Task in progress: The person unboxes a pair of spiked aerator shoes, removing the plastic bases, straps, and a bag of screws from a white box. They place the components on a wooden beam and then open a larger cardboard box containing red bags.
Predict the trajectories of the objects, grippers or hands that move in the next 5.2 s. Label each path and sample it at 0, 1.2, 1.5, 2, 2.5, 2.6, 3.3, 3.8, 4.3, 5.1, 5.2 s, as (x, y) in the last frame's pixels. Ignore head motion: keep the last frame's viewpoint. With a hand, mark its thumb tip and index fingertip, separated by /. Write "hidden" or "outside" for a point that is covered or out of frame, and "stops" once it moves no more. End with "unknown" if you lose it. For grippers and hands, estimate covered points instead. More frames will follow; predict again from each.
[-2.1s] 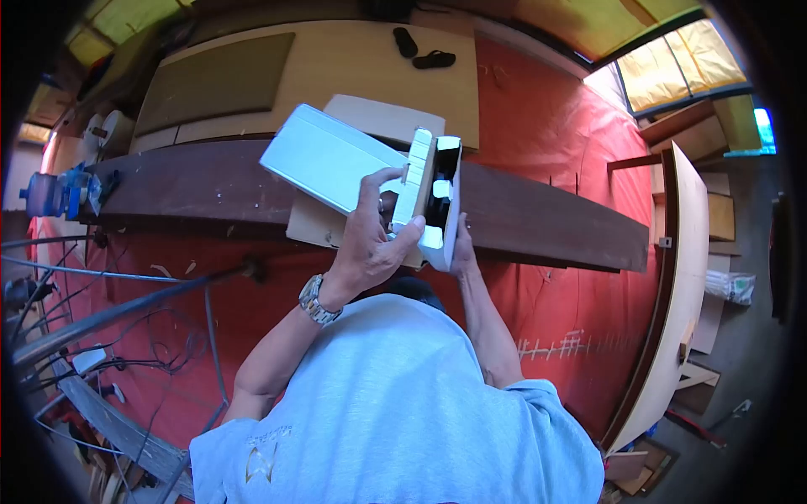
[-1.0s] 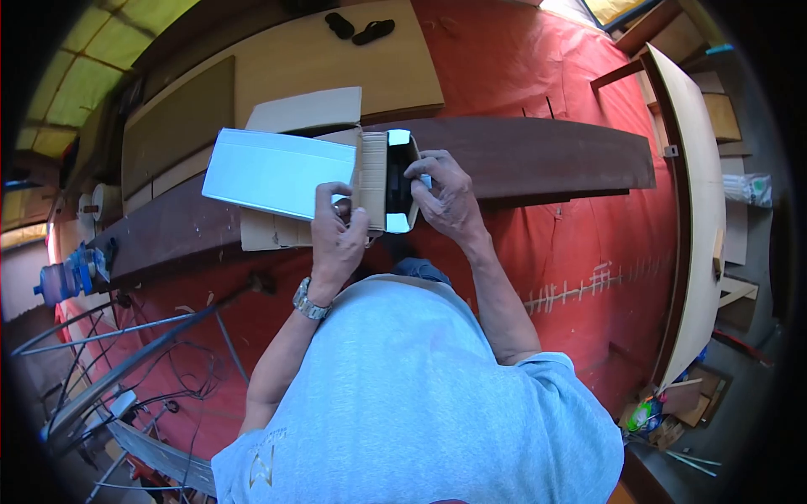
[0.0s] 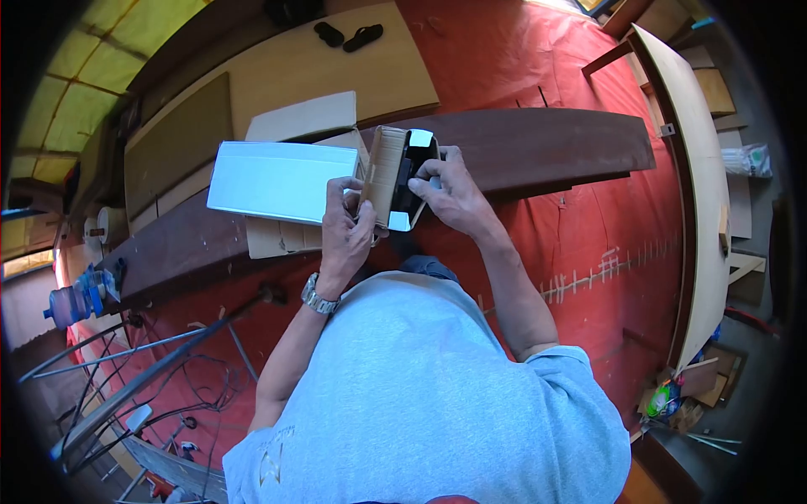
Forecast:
open white cardboard box: (401, 179) (385, 174) (381, 177) (362, 178) (365, 177) (366, 176) (362, 180) (361, 184) stops
pair of black plastic shoe bases: (410, 179) (356, 165) (362, 169) (308, 166) (273, 189) (270, 193) (252, 201) (248, 196) (245, 197) (242, 200) (237, 201)
bundle of black straps: hidden hidden hidden hidden hidden hidden (290, 218) (276, 217) (271, 218) (263, 218) (261, 212)
left hand: (369, 200)/(361, 184) (368, 187)/(344, 179) (375, 192)/(352, 182) (315, 186)/(302, 193) (262, 198)/(261, 200) (250, 201)/(252, 200) (208, 223)/(210, 215) (192, 222)/(193, 221) (211, 227)/(196, 202) (243, 228)/(230, 180) (236, 233)/(223, 186)
right hand: (409, 184)/(417, 178) (386, 213)/(395, 157) (381, 235)/(397, 164) (434, 169)/(404, 180) (449, 157)/(432, 175) (449, 157)/(433, 175) (463, 155)/(452, 173) (470, 159)/(458, 175) (472, 161)/(458, 175) (468, 164)/(466, 185) (469, 164)/(465, 186)

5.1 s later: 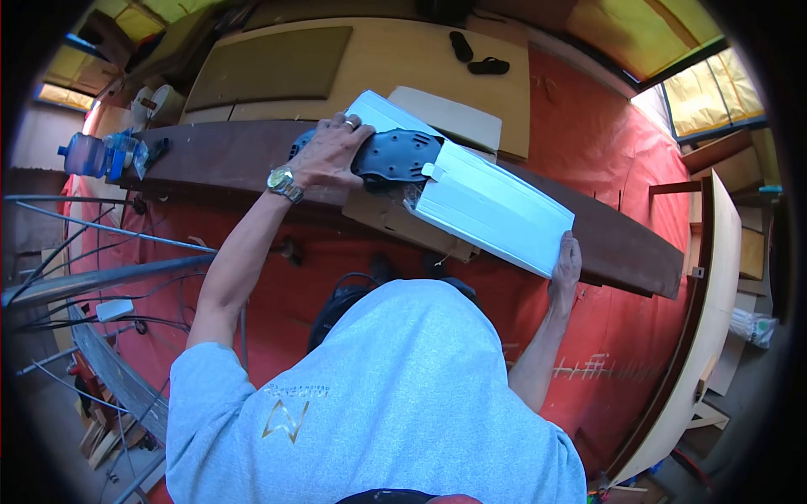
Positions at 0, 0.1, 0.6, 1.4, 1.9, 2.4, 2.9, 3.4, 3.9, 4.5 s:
pair of black plastic shoe bases: (372, 155) (366, 153) (319, 150) (312, 194) (318, 195) stops
bundle of black straps: (382, 184) (383, 177) (390, 143) stops
left hand: (359, 181)/(368, 129) (349, 182)/(358, 130) (312, 172)/(339, 146) (279, 175)/(342, 164) (284, 175)/(352, 168) (291, 175)/(363, 166) (289, 175)/(358, 166) stops
right hand: (570, 234)/(558, 249) (570, 235)/(557, 249) (569, 235)/(556, 248) (574, 237)/(559, 234) (617, 236)/(600, 217) (664, 441)/outside (686, 446)/outside (649, 474)/outside (640, 474)/outside (655, 476)/outside

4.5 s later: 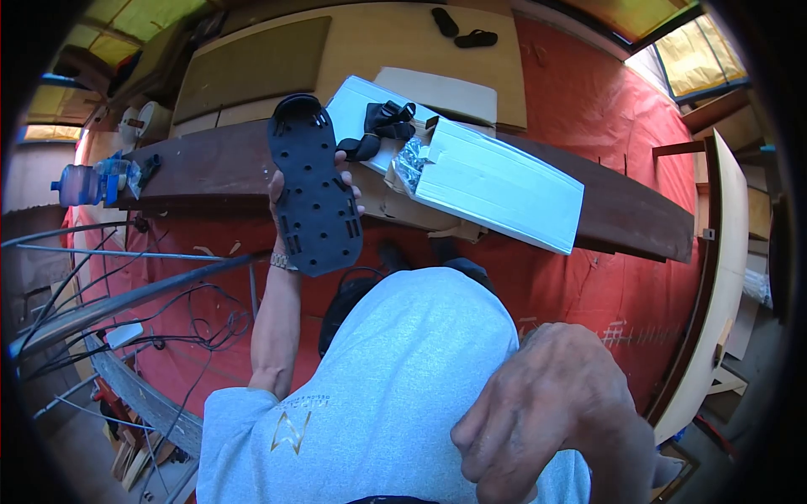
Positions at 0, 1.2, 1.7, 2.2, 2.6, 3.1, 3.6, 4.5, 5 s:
right hand: (681, 485)/outside (664, 497)/outside (653, 496)/outside (668, 455)/outside (656, 487)/outside (639, 486)/outside (651, 475)/outside (669, 482)/outside (666, 439)/outside

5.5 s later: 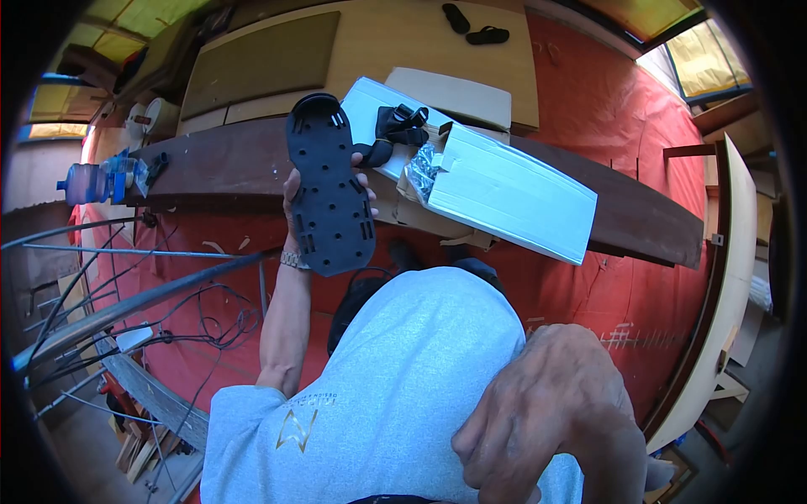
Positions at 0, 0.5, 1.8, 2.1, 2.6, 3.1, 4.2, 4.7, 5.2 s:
pair of black plastic shoe bases: (328, 186) (327, 184) (318, 184) (323, 183) (380, 173) (377, 189) (324, 200) (323, 220) (293, 203)
left hand: (291, 174)/(360, 158) (291, 170)/(359, 156) (283, 172)/(350, 155) (302, 173)/(352, 158) (394, 214)/(348, 156) (380, 230)/(350, 176) (302, 182)/(341, 175) (297, 200)/(349, 186) (270, 186)/(319, 167)
right hand: (657, 501)/outside (657, 475)/outside (560, 193)/(551, 188) (565, 200)/(559, 195) (392, 206)/(396, 167) (388, 207)/(384, 196) (337, 204)/(352, 162) (361, 225)/(356, 193) (561, 193)/(582, 177)

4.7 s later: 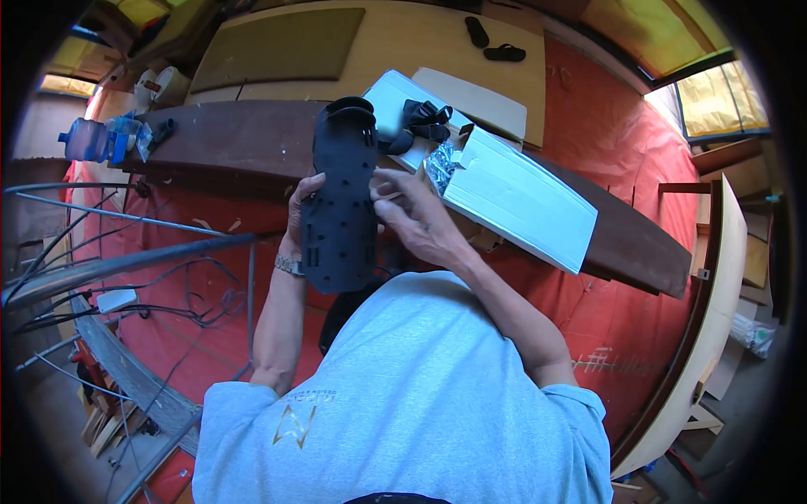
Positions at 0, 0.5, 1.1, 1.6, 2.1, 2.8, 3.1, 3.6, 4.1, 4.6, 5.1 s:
open white cardboard box: (518, 198) (514, 197) (525, 197) (528, 200) (519, 198) (511, 196) (506, 195) (518, 193) (543, 206) (501, 186) (503, 188)
pair of black plastic shoe bases: (343, 195) (316, 174) (317, 164) (333, 154) stops
clear bag of screws: (439, 166) (439, 166) (439, 166) (439, 166) (439, 166) (456, 172) (463, 177) hidden hidden hidden hidden
left hand: (321, 171)/(372, 166) (295, 152)/(345, 144) (303, 147)/(327, 145) (313, 153)/(300, 150) (404, 156)/(408, 143) (452, 176)/(461, 166) (456, 180)/(465, 169) (518, 210)/(515, 190) (542, 229)/(536, 204) (497, 185)/(485, 158) (428, 144)/(417, 116)
right hand: (382, 205)/(380, 173) (566, 204)/(587, 192) (582, 232)/(582, 227) (581, 238)/(579, 232) (580, 236)/(580, 230) (572, 232)/(570, 224) (562, 228)/(557, 219) (537, 215)/(522, 205) (541, 205)/(512, 191) (521, 206)/(511, 199) (525, 201)/(517, 197)

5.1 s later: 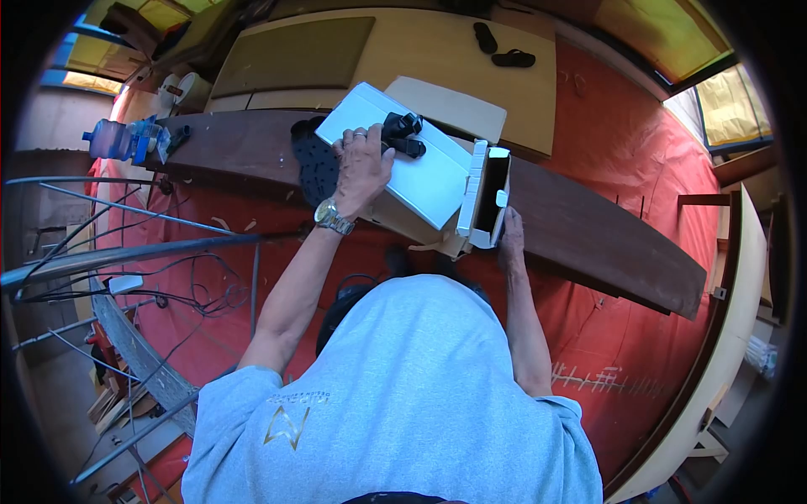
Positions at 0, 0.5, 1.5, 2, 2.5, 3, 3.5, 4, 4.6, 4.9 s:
open white cardboard box: (488, 195) (489, 197) (488, 196) (486, 194) (490, 215) (492, 236) (503, 184) (510, 197) (514, 192) (517, 195)
pair of black plastic shoe bases: (314, 161) (314, 161) (323, 157) (275, 155) (452, 130) (429, 124) (404, 128) (411, 127) (440, 139) (435, 143)
left hand: (390, 153)/(379, 126) (388, 148)/(370, 121) (326, 169)/(317, 163) (265, 178)/(274, 156) (444, 176)/(440, 116) (443, 164)/(428, 131) (456, 195)/(425, 160) (458, 196)/(425, 159) (474, 209)/(451, 177) (444, 206)/(433, 167)
right hand: (509, 209)/(503, 205) (512, 211)/(508, 206) (502, 221)/(506, 197) (495, 216)/(504, 189) (488, 224)/(502, 197) (508, 215)/(512, 200) (485, 204)/(494, 199) (485, 218)/(498, 200) (490, 216)/(496, 199) (486, 226)/(482, 201)

